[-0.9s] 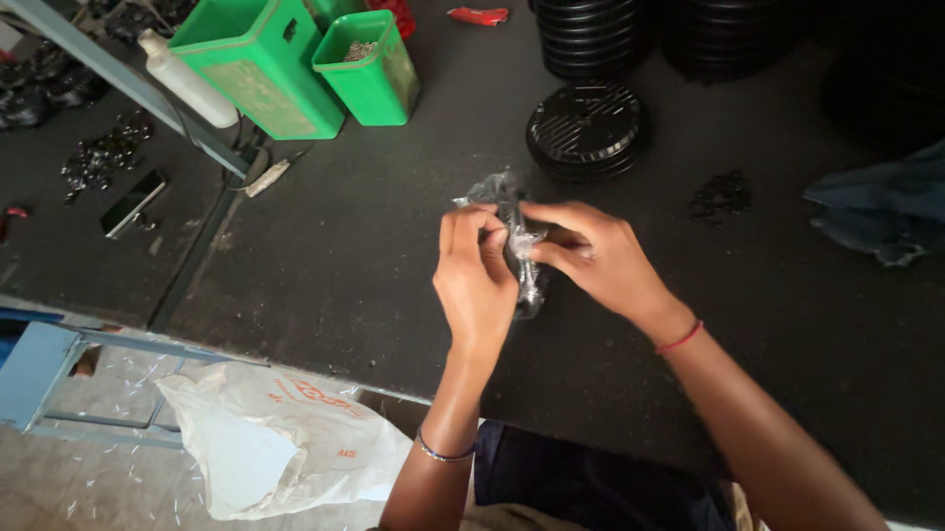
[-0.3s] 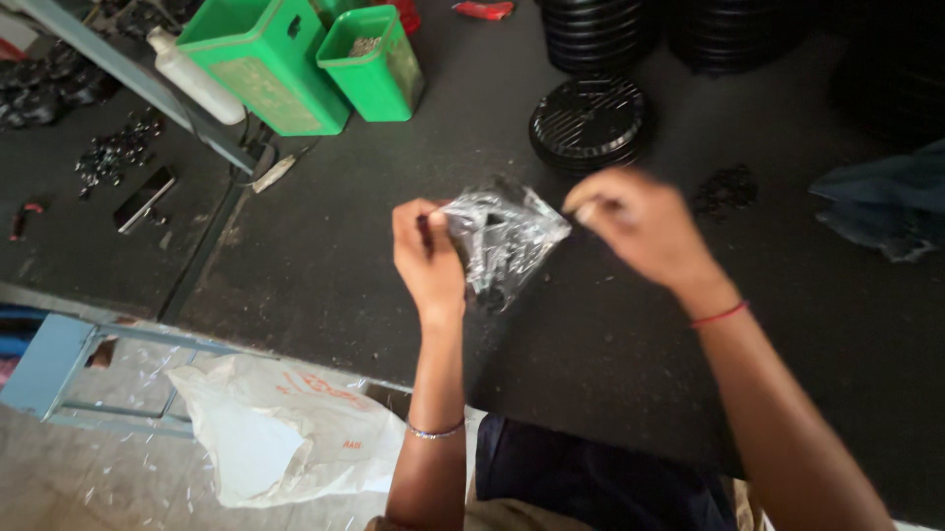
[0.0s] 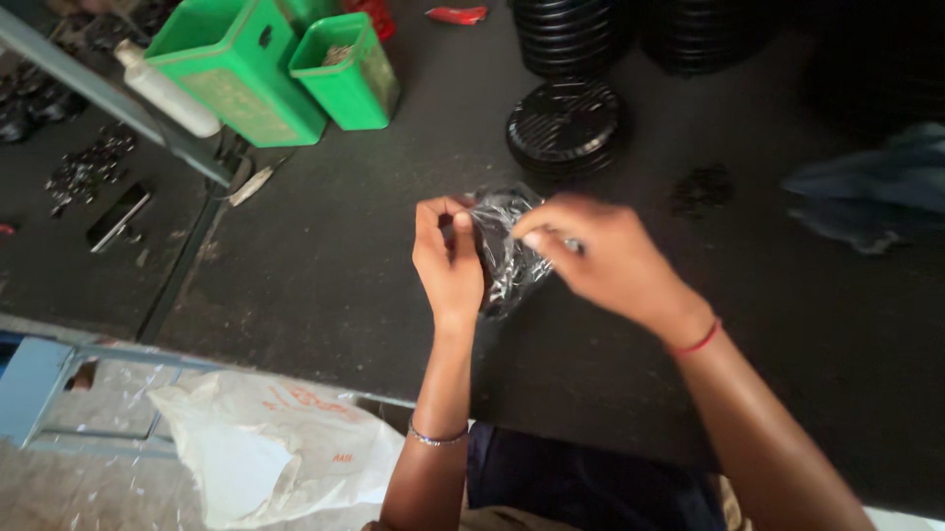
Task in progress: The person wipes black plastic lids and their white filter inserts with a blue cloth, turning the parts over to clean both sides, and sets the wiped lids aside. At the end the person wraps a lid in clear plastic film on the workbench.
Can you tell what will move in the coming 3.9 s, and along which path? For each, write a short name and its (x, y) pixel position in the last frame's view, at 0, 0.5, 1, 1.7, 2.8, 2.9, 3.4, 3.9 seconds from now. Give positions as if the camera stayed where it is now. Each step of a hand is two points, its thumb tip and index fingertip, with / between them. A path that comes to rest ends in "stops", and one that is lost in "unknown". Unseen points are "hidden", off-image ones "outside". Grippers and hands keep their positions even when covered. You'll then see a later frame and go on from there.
clear plastic bag: (506, 248) (576, 263) (561, 243) (587, 255) (576, 255) (576, 254) (479, 235) (373, 256)
black slotted round lid: (499, 260) (547, 277) (526, 261) (548, 271) (540, 261) (541, 260) (516, 227) (468, 201)
left hand: (461, 213)/(461, 213) (558, 225)/(550, 207) (555, 166)/(556, 159) (605, 167)/(601, 162) (491, 185)/(480, 200) (495, 191)/(484, 205) (362, 215)/(375, 214) (246, 267)/(268, 275)
right hand: (539, 233)/(528, 224) (611, 185)/(608, 193) (589, 186)/(583, 176) (629, 211)/(609, 197) (626, 238)/(621, 243) (620, 235)/(615, 238) (584, 227)/(589, 231) (514, 226)/(518, 231)

